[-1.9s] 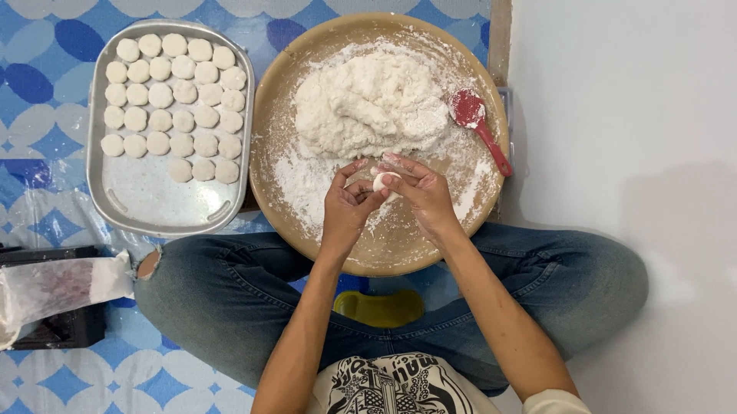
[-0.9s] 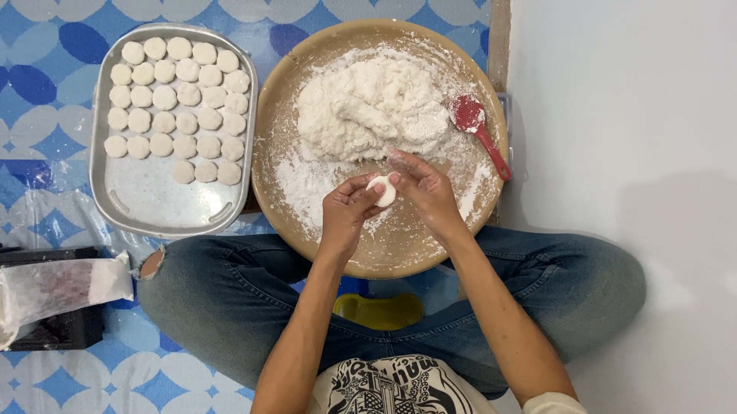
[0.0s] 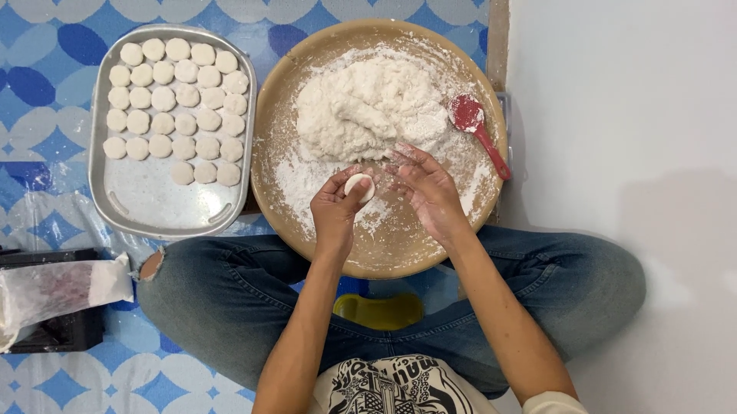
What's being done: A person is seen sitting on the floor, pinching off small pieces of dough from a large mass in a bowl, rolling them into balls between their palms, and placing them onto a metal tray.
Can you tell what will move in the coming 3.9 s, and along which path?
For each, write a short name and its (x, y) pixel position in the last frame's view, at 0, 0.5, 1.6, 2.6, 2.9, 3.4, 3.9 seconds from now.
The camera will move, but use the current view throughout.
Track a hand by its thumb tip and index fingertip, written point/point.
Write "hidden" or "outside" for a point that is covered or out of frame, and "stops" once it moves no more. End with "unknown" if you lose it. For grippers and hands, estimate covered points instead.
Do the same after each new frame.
flat white dough disc: (359, 187) (366, 184) (384, 188) (388, 198) stops
left hand: (364, 182)/(355, 171) (375, 188)/(356, 163) (385, 199)/(369, 158) (382, 195)/(376, 172) (390, 209)/(381, 175) (396, 205)/(383, 170) (388, 204)/(379, 172)
right hand: (405, 171)/(405, 150) (393, 185)/(402, 155) (389, 182)/(386, 159) (374, 223)/(370, 179) (374, 237)/(368, 172) (369, 217)/(372, 189) (373, 230)/(380, 152)

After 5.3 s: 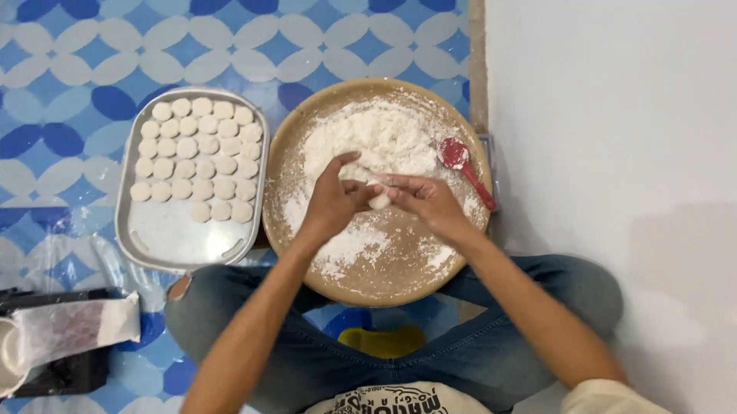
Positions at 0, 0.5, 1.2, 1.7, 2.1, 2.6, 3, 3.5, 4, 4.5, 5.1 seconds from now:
left hand: (380, 187)/(356, 153) (371, 188)/(366, 179) (380, 207)/(374, 197) (384, 202)/(370, 176) (383, 198)/(375, 181) (367, 188)/(362, 174) (377, 196)/(366, 181) (382, 197)/(377, 184) (381, 203)/(390, 179) (370, 199)/(377, 172) (374, 196)/(371, 186)
right hand: (392, 195)/(384, 180) (384, 200)/(386, 182) (390, 196)/(399, 178) (388, 196)/(393, 183) (386, 196)/(388, 185) (384, 202)/(393, 171) (390, 198)/(394, 182) (393, 197)/(397, 185) (402, 190)/(406, 180) (390, 199)/(379, 188) (395, 192)/(393, 184)

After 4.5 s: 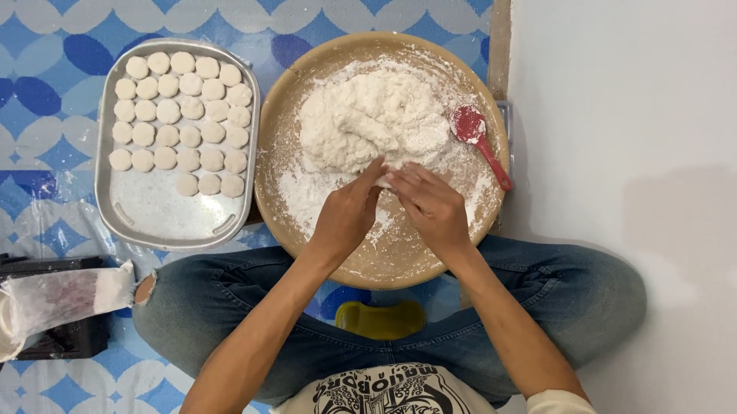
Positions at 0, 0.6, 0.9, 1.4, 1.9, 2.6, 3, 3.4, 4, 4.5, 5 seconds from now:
flat white dough disc: (385, 181) (390, 184) (384, 185) (395, 186) (342, 164) (137, 205) (113, 214) (146, 201) (150, 206) (133, 196) (144, 208)
left hand: (374, 188)/(382, 159) (379, 184)/(376, 172) (374, 176)/(373, 170) (388, 190)/(384, 178) (330, 171)/(320, 154) (121, 200)/(122, 185) (111, 224)/(92, 185) (132, 200)/(120, 190) (151, 211)/(135, 190) (138, 208)/(119, 183) (260, 233)/(261, 228)
right hand: (397, 188)/(384, 178) (402, 180)/(400, 170) (391, 199)/(382, 168) (406, 176)/(402, 172) (358, 168)/(352, 150) (141, 232)/(135, 183) (108, 226)/(99, 197) (146, 197)/(148, 188) (173, 215)/(158, 194) (162, 210)/(141, 184) (314, 132)/(264, 147)

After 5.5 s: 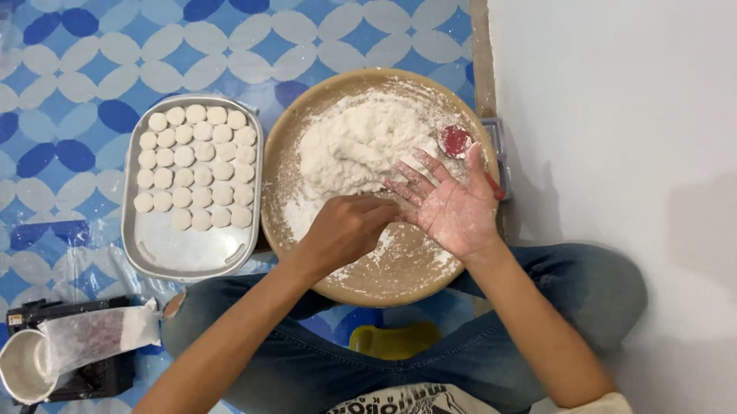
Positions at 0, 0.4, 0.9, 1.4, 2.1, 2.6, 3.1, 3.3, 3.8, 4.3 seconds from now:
left hand: (391, 211)/(397, 219) (403, 211)/(408, 211) (402, 202)/(390, 213) (403, 175)/(397, 196) (397, 185)/(405, 179) (402, 165)/(411, 166) (398, 164)/(398, 163) (393, 158)/(399, 152) (406, 172)/(409, 149) (395, 166)/(401, 137)
right hand: (485, 145)/(414, 148) (459, 153)/(421, 160) (417, 194)/(416, 184) (430, 187)/(428, 177) (418, 188)/(423, 179) (407, 180)/(412, 163) (411, 168)/(417, 148) (409, 168)/(409, 149) (413, 165)/(420, 152) (414, 184)/(437, 127)

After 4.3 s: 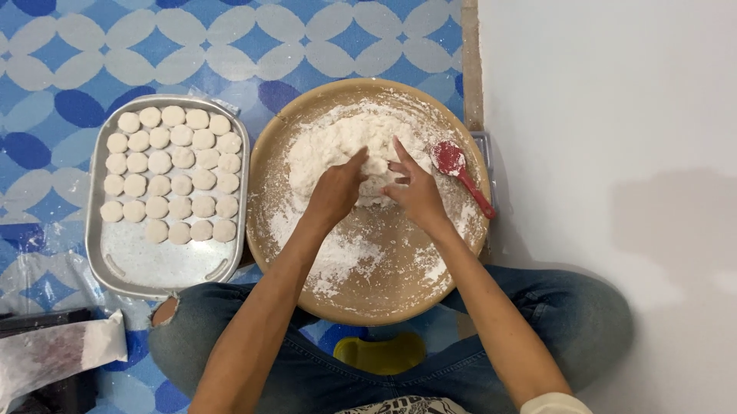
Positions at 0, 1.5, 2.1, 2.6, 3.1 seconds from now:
small white dough lump: hidden (361, 185) (332, 269) (367, 219) (376, 199)
left hand: (362, 177)/(365, 150) (334, 137)/(380, 155) (273, 153)/(343, 122) (280, 163)/(366, 131) (305, 160)/(384, 156)
right hand: (380, 191)/(396, 137) (393, 204)/(360, 182) (321, 274)/(301, 188) (364, 224)/(358, 137) (364, 198)/(364, 117)

